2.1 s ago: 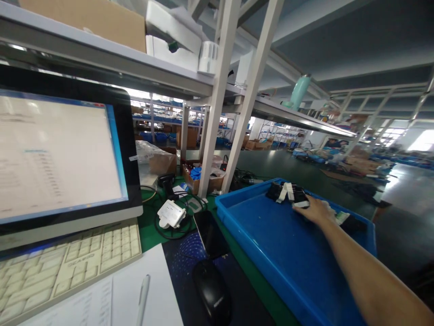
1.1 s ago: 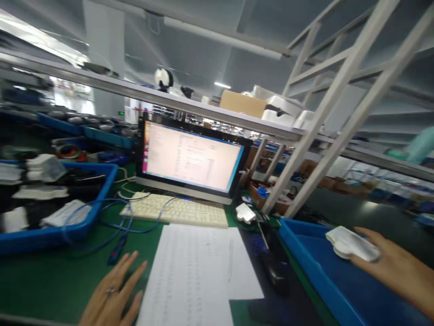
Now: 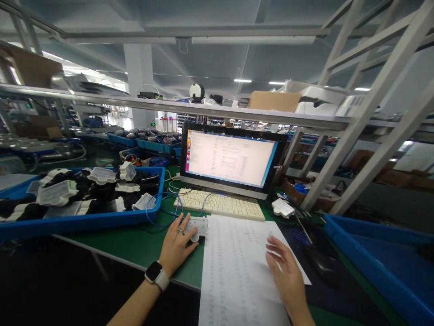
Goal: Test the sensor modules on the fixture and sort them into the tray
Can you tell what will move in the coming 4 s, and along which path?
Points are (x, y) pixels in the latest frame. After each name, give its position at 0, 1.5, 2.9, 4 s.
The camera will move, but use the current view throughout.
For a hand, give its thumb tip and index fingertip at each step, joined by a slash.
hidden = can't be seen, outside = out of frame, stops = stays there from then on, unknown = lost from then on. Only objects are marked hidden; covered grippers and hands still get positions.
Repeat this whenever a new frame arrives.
right hand: (267, 254)/(269, 240) (291, 268)/(300, 288) (288, 271)/(297, 290) (295, 273)/(294, 284)

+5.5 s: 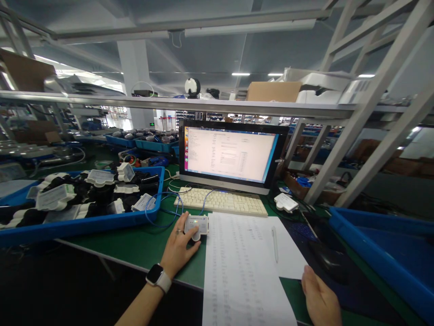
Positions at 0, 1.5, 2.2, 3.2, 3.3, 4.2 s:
left hand: (196, 240)/(198, 228) (189, 217)/(189, 211) (191, 219)/(191, 211) (190, 224)/(189, 216) stops

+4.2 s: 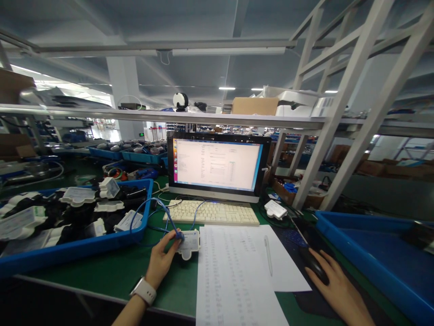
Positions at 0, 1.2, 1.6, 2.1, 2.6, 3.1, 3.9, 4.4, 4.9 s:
blue test probe with cable: (179, 235) (179, 235) (180, 236) (178, 235) (161, 238) (164, 239) (170, 239) stops
white pen: (269, 255) (269, 255) (269, 255) (269, 255) (268, 251) (288, 248) (267, 247) stops
left hand: (180, 241)/(180, 233) (180, 241)/(180, 234) (180, 241)/(180, 234) (178, 240)/(177, 233) (164, 238)/(163, 233) (169, 238)/(167, 233) (175, 237)/(175, 233) stops
right hand: (309, 266)/(309, 251) (306, 265)/(305, 249) (306, 266)/(304, 249) (306, 263)/(309, 247) (265, 256)/(273, 262) (269, 244)/(272, 248) (253, 248)/(257, 254) stops

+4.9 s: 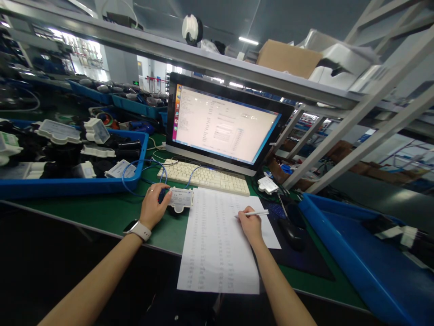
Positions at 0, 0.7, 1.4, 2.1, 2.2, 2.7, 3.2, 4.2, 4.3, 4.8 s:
white pen: (254, 213) (254, 213) (263, 217) (265, 214) (266, 216) (267, 216) (267, 217) (259, 215) stops
right hand: (240, 212)/(244, 219) (241, 212)/(244, 218) (249, 212)/(251, 218) (250, 210)/(252, 217) (251, 210)/(253, 218) (251, 210)/(253, 218) (251, 210)/(253, 218) (247, 214)/(249, 218) stops

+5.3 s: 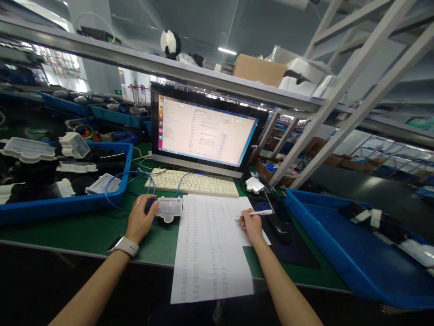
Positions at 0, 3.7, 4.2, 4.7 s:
black sensor module with clear lid: (353, 212) hidden (342, 201) (218, 200)
white pen: (258, 213) (243, 215) stops

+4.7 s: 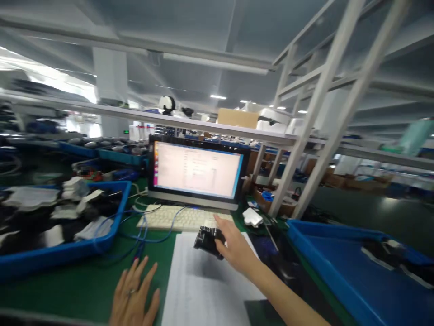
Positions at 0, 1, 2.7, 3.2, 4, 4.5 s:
black sensor module with clear lid: (210, 241) (151, 269) (158, 251) stops
right hand: (223, 239)/(216, 214) (233, 288)/(237, 265) unknown

